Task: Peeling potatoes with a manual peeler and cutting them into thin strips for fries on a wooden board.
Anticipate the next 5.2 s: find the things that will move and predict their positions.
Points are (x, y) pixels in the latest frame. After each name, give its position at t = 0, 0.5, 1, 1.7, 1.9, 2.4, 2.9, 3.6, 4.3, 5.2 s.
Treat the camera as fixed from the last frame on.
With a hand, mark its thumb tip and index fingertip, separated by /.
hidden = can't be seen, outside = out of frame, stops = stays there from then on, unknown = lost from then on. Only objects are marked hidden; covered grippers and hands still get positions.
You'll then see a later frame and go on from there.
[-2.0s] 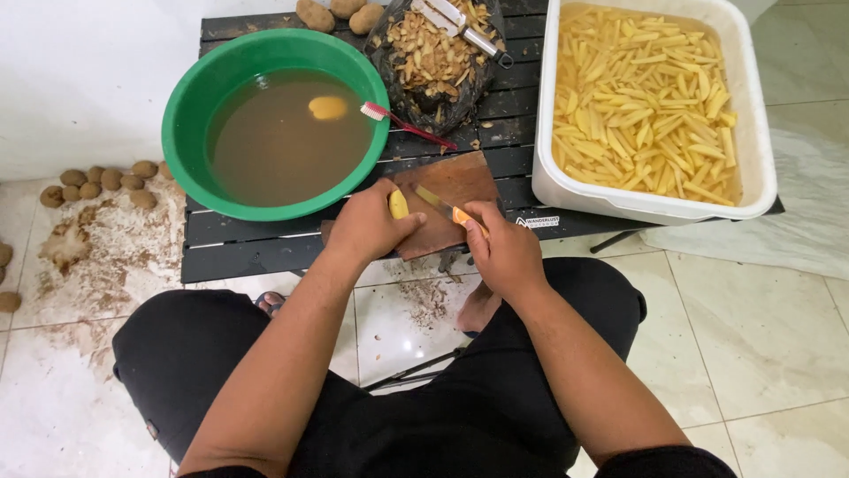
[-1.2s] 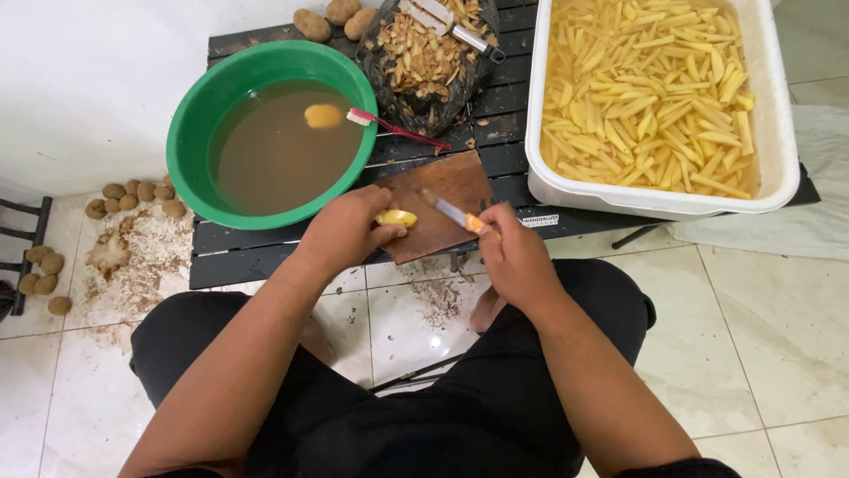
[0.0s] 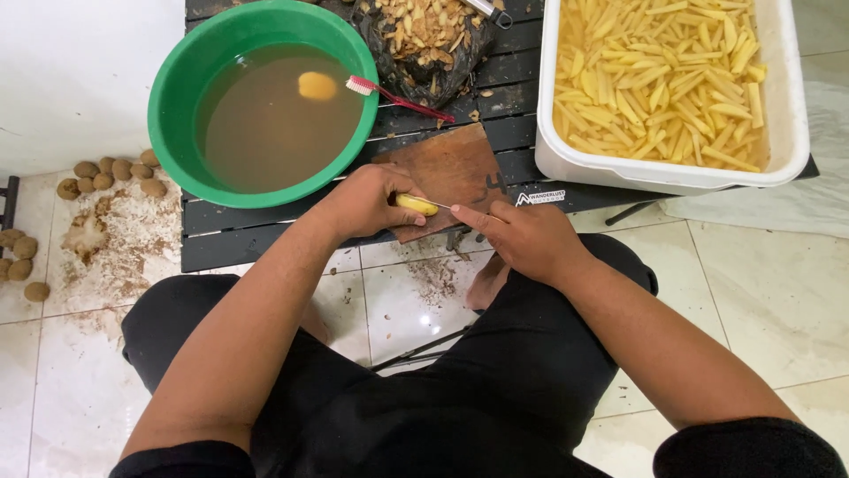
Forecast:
small knife with orange handle: (444, 207) (443, 205) (434, 207) (418, 205) (429, 211) (427, 211) (440, 219) (433, 209) (435, 210) (455, 201)
left hand: (428, 225)/(428, 205) (426, 224)/(427, 204) (423, 226)/(425, 205) (420, 228)/(419, 207) (424, 229)/(423, 206) (422, 229)/(421, 208) (421, 228)/(421, 208) (416, 222)/(405, 193) (412, 217)/(414, 198) (416, 216)/(417, 202)
right hand: (490, 225)/(453, 209) (489, 223)/(450, 208) (473, 223)/(436, 207) (452, 223)/(415, 204) (471, 233)/(432, 212) (460, 233)/(425, 212) (471, 245)/(444, 222) (458, 231)/(445, 207) (463, 233)/(443, 208) (480, 220)/(462, 200)

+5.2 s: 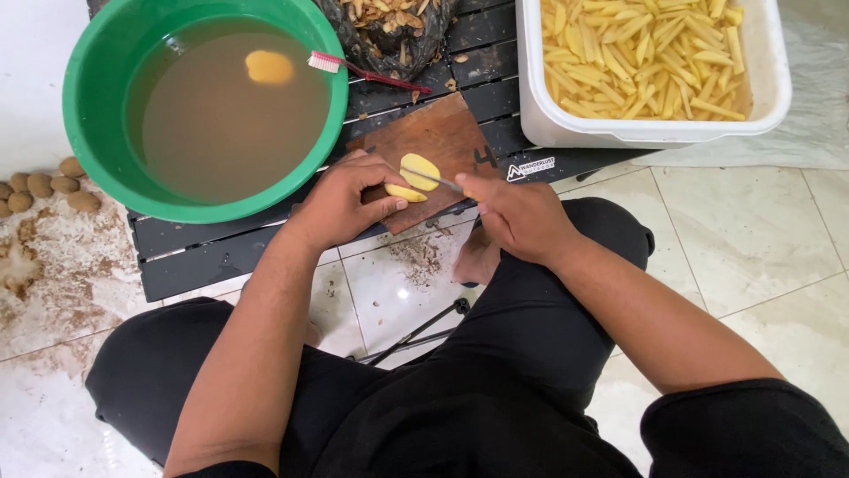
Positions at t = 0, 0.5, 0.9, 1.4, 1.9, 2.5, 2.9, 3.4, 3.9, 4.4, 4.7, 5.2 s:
small knife with orange handle: (451, 185) (436, 195) (439, 196) (442, 197) (444, 197) (446, 194) (444, 195) (440, 198) (435, 194) (423, 196) stops
left hand: (409, 205)/(408, 189) (410, 202)/(410, 187) (411, 203)/(411, 188) (410, 205)/(410, 188) (411, 202)/(410, 186) (408, 205)/(406, 190) (407, 207)/(406, 191) (409, 206)/(412, 193) (409, 205)/(412, 192) (409, 207)/(411, 191) (409, 207)/(410, 191) (409, 204)/(410, 167)
right hand: (480, 202)/(458, 182) (477, 214)/(452, 196) (483, 215)/(448, 194) (485, 218)/(450, 197) (488, 217)/(450, 193) (487, 214)/(452, 196) (485, 216)/(450, 197) (482, 218)/(446, 198) (470, 215)/(455, 202) (457, 218)/(429, 200) (464, 221)/(429, 200) (456, 222)/(428, 199)

